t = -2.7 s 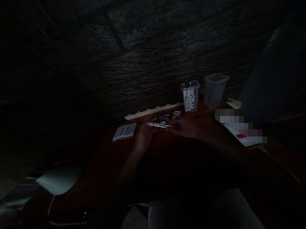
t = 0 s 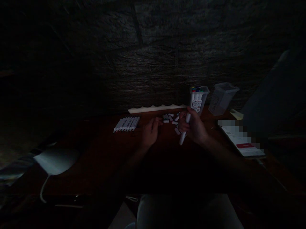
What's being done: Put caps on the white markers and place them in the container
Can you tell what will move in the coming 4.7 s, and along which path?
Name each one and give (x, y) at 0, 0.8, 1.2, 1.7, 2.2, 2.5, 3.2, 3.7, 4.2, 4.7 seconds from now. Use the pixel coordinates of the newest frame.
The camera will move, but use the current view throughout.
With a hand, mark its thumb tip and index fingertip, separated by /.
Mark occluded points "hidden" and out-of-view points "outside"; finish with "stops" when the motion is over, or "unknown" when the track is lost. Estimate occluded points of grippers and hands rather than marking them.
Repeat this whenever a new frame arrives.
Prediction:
white marker with yellow ends: (185, 128) (182, 136) (179, 136) (187, 124) (166, 119) (162, 119) (162, 122) (157, 124) (157, 127) (158, 127)
left hand: (157, 119)/(163, 121) (156, 119)/(162, 121) (156, 120)/(162, 122) (175, 135)/(178, 134) (156, 118)/(154, 114) (151, 116)/(151, 112) (150, 115)/(149, 112) (148, 115)/(148, 114) (149, 116)/(150, 115) (148, 116)/(149, 117)
right hand: (187, 106)/(181, 118) (179, 112)/(188, 125) (167, 122)/(178, 132) (206, 97)/(203, 115) (177, 115)/(177, 118) (171, 124)/(171, 124) (165, 134)/(165, 130) (164, 139)/(164, 137) (163, 145)/(162, 145) (167, 144)/(163, 142)

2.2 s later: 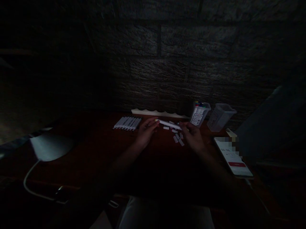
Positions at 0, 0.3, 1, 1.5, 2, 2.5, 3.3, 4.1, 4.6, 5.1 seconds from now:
white marker with yellow ends: (169, 125) (165, 125) (164, 127) (159, 128) (159, 131) (160, 131) (183, 130) (227, 108) (207, 103) (203, 104)
left hand: (159, 122)/(158, 118) (155, 120)/(155, 116) (154, 119)/(154, 116) (152, 118)/(152, 117) (154, 119)/(154, 119) (153, 119)/(153, 120) (175, 145)/(174, 141) (171, 139)/(167, 146) (170, 138)/(168, 144) (169, 136)/(167, 142)
right hand: (180, 123)/(179, 126) (173, 130)/(172, 130) (166, 139)/(165, 135) (164, 144)/(163, 141) (162, 149)/(161, 149) (166, 148)/(162, 146) (196, 115)/(188, 121) (235, 109)/(233, 104) (208, 95)/(209, 95) (206, 95)/(207, 100)

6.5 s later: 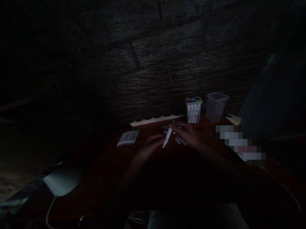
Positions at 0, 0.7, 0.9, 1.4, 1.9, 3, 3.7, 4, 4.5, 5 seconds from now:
white marker with dark tip: (168, 136) (165, 140) (165, 140) (167, 140) (168, 138) (170, 133) (185, 128) (184, 128) (185, 120) (190, 118)
left hand: (166, 139)/(167, 137) (165, 139)/(168, 137) (166, 139)/(168, 137) (168, 141)/(171, 141) (169, 140)/(170, 137) (166, 137)/(169, 139) (168, 138)/(168, 132) (169, 139)/(169, 132) (170, 137)/(170, 131) (168, 137)/(169, 134)
right hand: (171, 126)/(169, 129) (170, 128)/(170, 134) (170, 128)/(169, 133) (170, 128)/(170, 134) (170, 128)/(171, 131) (174, 122)/(174, 127) (181, 113)/(182, 123) (182, 112)/(180, 123) (179, 118)/(179, 116) (176, 123)/(175, 118)

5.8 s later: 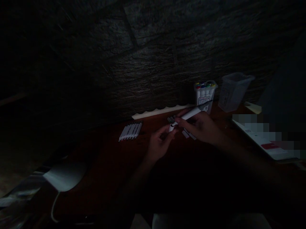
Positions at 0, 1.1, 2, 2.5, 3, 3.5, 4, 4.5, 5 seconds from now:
white marker with dark tip: (191, 114) (191, 114) (202, 106) (194, 115) (194, 115) (203, 106) (202, 107) (190, 110) (190, 104)
left hand: (176, 132)/(176, 129) (175, 132)/(177, 130) (177, 134)/(179, 129) (177, 134)/(179, 131) (178, 135)/(179, 132) (178, 135)/(180, 131) (178, 134)/(176, 128) (170, 126)/(172, 122) (176, 133)/(173, 128)
right hand: (178, 121)/(176, 121) (177, 122)/(176, 124) (187, 109)/(188, 111) (180, 122)/(179, 124) (182, 118)/(182, 120) (188, 110)/(188, 112) (189, 110)/(188, 112) (182, 118)/(182, 115) (193, 105)/(186, 98)

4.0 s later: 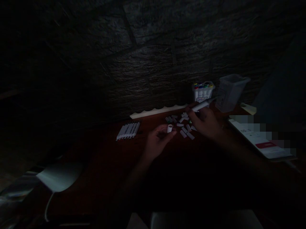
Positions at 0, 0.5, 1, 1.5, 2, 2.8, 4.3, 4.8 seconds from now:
white marker with dark tip: (199, 107) (188, 110) (188, 104) (201, 107) (192, 113) (195, 113) (199, 108) (190, 116)
left hand: (176, 133)/(174, 128) (168, 126)/(169, 122) (174, 132)/(171, 127) (176, 133)/(174, 127) (177, 135)/(177, 130) (176, 133)/(175, 129) (179, 136)/(176, 129) (179, 135)/(176, 131)
right hand: (187, 109)/(186, 112) (180, 118)/(180, 115) (190, 105)/(184, 98) (185, 113)/(183, 112) (181, 117)/(179, 118) (179, 122)/(179, 122) (184, 113)/(184, 114) (177, 124)/(178, 127)

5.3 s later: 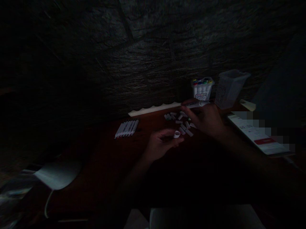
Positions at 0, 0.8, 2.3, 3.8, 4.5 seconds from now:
white marker with dark tip: (197, 105) (202, 101) (208, 100) (202, 104) (199, 113)
white marker cap: (177, 134) (171, 126) hidden hidden hidden
left hand: (182, 139)/(180, 134) (174, 131)/(171, 123) (170, 125)/(168, 117) (175, 129)/(174, 124) (173, 128)/(172, 124)
right hand: (183, 110)/(180, 110) (188, 103)/(191, 112) (189, 103)/(187, 103) (188, 107)/(187, 105) (180, 117)/(179, 116)

